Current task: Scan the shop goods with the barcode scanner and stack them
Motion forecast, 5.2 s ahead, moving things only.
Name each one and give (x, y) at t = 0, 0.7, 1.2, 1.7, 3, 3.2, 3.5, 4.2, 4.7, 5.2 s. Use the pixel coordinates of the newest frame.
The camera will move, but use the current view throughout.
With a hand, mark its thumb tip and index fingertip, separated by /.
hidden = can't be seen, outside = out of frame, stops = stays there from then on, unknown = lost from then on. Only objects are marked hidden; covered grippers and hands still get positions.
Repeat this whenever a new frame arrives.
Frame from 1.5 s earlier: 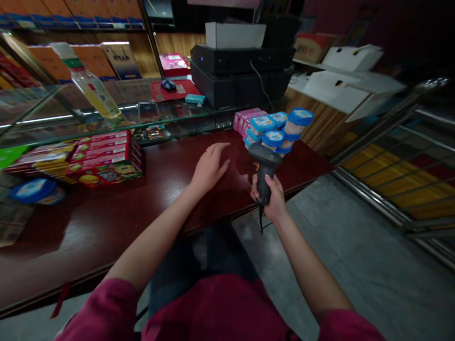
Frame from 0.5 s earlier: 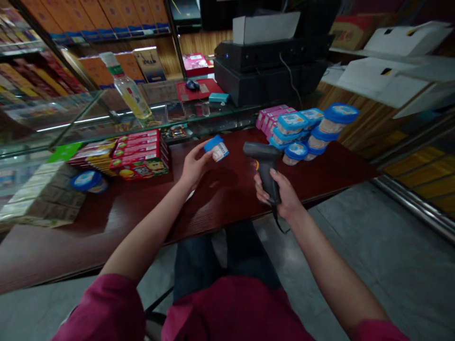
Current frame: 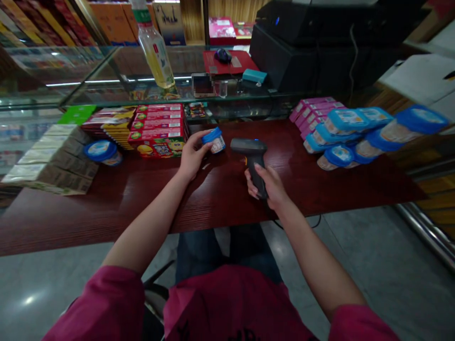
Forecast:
black handheld barcode scanner: (254, 161) (261, 162) (264, 160) (253, 141) (239, 149) (239, 149) (238, 149) (238, 149) (246, 148) (365, 181)
round snack cup with blue lid: (214, 141) (222, 155) (228, 160) (226, 168) (127, 164) (129, 158) (133, 152) (132, 149) (130, 152) (128, 152)
left hand: (212, 144)/(211, 132) (224, 165)/(220, 137) (225, 173)/(224, 137) (226, 183)/(230, 145) (135, 173)/(126, 167) (133, 169)/(128, 166) (131, 163)/(133, 162) (134, 159)/(132, 146) (130, 161)/(117, 143) (289, 168)/(293, 153)
right hand: (254, 164)/(251, 168) (260, 162)/(258, 168) (262, 158)/(260, 165) (251, 139)/(248, 145) (238, 150)/(231, 150) (239, 150)/(232, 151) (238, 151)/(232, 152) (237, 152)/(231, 153) (242, 150)/(239, 150) (339, 190)/(347, 179)

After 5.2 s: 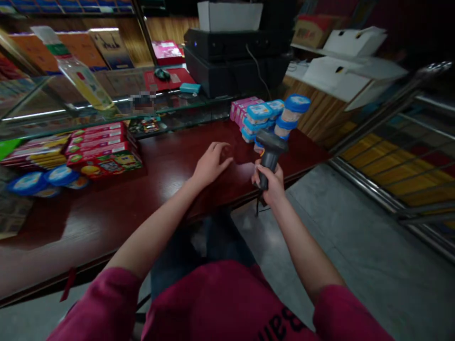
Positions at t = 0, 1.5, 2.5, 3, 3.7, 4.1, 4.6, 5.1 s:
black handheld barcode scanner: (270, 154) (190, 153) (193, 154) (184, 157) (181, 160) (181, 161) (184, 159) (245, 150)
round snack cup with blue lid: (259, 146) (162, 147) (162, 150) (7, 169) (13, 174) (18, 172) (16, 174) (6, 173)
left hand: (229, 159)/(229, 146) (156, 143)/(156, 139) (160, 147)/(154, 146) outside (24, 171)/(9, 163) (16, 185)/(19, 164) (3, 188)/(13, 165) (178, 145)/(184, 128)
right hand: (255, 166)/(262, 156) (188, 159)/(187, 160) (191, 154)/(190, 158) (182, 158)/(178, 160) (179, 161)/(179, 165) (178, 163)/(179, 165) (183, 160)/(181, 162) (241, 158)/(242, 155)

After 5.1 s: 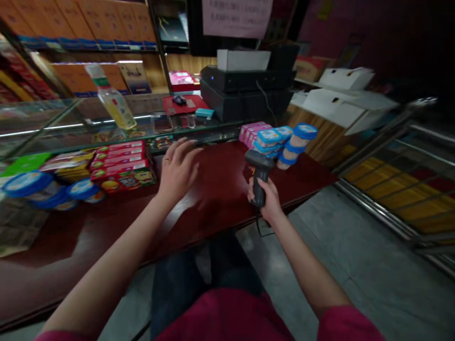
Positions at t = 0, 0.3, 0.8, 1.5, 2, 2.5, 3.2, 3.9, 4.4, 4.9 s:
black handheld barcode scanner: (260, 172) (330, 186) (335, 185) (211, 174) (209, 177) (210, 177) (191, 184) (189, 185) (193, 184) (230, 177)
round snack cup with blue lid: (302, 135) (302, 135) (300, 126) (179, 162) (181, 162) (180, 163) (71, 178) stops
left hand: (197, 165)/(204, 150) (304, 146)/(308, 117) (301, 132)/(297, 113) (174, 159)/(175, 156) (177, 161)/(176, 154) (177, 161)/(173, 157) (70, 189)/(55, 174) (69, 193)/(73, 172) (78, 185)/(71, 173) (84, 181)/(48, 154)
right hand: (257, 179)/(256, 176) (325, 192)/(321, 191) (340, 192)/(321, 186) (215, 176)/(207, 178) (212, 180)/(203, 179) (214, 180)/(207, 182) (193, 184)/(188, 186) (191, 186)/(189, 190) (194, 185)/(192, 189) (233, 181)/(228, 180)

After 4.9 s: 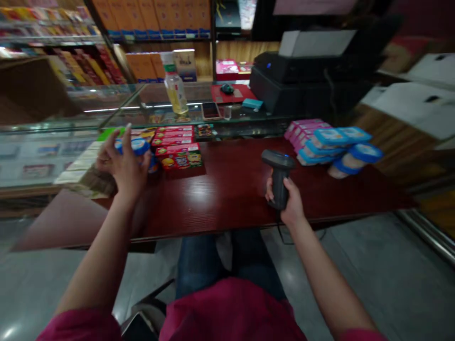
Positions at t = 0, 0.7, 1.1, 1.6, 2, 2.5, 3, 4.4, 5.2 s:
black handheld barcode scanner: (279, 173) (394, 209) (399, 211) (271, 164) (259, 161) (257, 164) (264, 163) (242, 172) (369, 187)
round snack cup with blue lid: (360, 156) (384, 157) (391, 152) (235, 144) (226, 147) (226, 148) (220, 149) (106, 138) hidden
left hand: (151, 154)/(133, 127) (370, 166)/(385, 146) (362, 158)/(372, 141) (233, 143)/(232, 144) (225, 146)/(223, 145) (224, 147)/(224, 144) (220, 147)/(217, 138) (116, 145)/(96, 123) (316, 166)/(330, 153)
right hand: (283, 178)/(274, 176) (394, 213)/(376, 206) (397, 213)/(380, 207) (280, 166)/(266, 172) (264, 169)/(258, 172) (265, 170)/(255, 173) (265, 172)/(261, 172) (242, 179)/(240, 177) (378, 197)/(351, 191)

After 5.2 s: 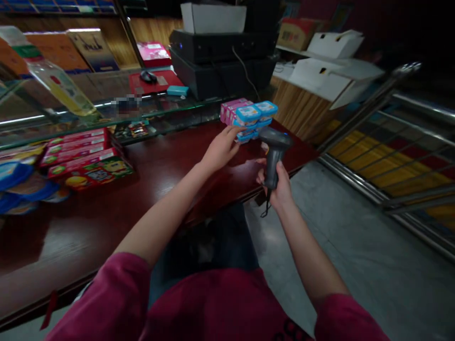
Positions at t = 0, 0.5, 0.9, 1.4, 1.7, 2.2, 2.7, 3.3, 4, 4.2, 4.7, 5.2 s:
black handheld barcode scanner: (274, 153) (308, 164) (270, 157) (182, 154) (180, 154) (183, 151) (145, 158) (148, 160) (151, 159) (152, 159) (160, 155) (228, 141)
round snack cup with blue lid: (271, 139) (273, 139) (222, 157) (156, 147) (157, 147) (156, 145) outside outside stops
left hand: (239, 145)/(247, 130) (280, 148)/(275, 130) (227, 155)/(223, 152) (142, 140)/(154, 142) (146, 139)/(156, 142) (151, 140)/(143, 134) outside outside (2, 189)/outside outside outside (179, 140)/(175, 109)
right hand: (278, 160)/(266, 159) (312, 169)/(298, 171) (276, 163)/(261, 170) (184, 156)/(186, 163) (182, 157)/(186, 164) (185, 156)/(188, 163) (146, 162)/(147, 165) (149, 164)/(152, 166) (152, 164)/(153, 166) (153, 164)/(154, 167) (162, 161)/(160, 161) (218, 156)/(222, 142)

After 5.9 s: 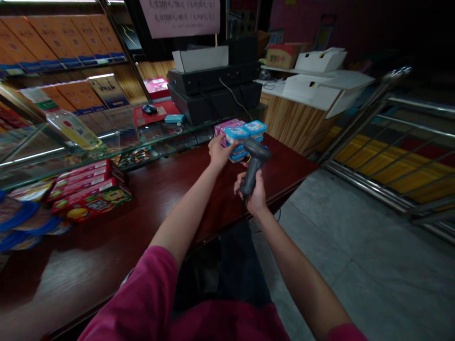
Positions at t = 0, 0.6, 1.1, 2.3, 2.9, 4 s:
black handheld barcode scanner: (253, 163) (186, 157) (179, 167) (186, 162) (186, 167) (168, 181)
rectangular snack tub with light blue lid: (236, 134) (162, 165) (154, 164) (162, 169) (159, 186) outside
left hand: (237, 142)/(230, 133) (157, 164)/(163, 164) (155, 168)/(156, 166) (167, 172)/(157, 164) (170, 200)/(160, 180) (10, 293)/(18, 270)
right hand: (261, 166)/(244, 169) (194, 158)/(191, 179) (184, 168)/(185, 187) (189, 161)/(188, 172) (190, 164)/(192, 177) (164, 179)/(172, 186)

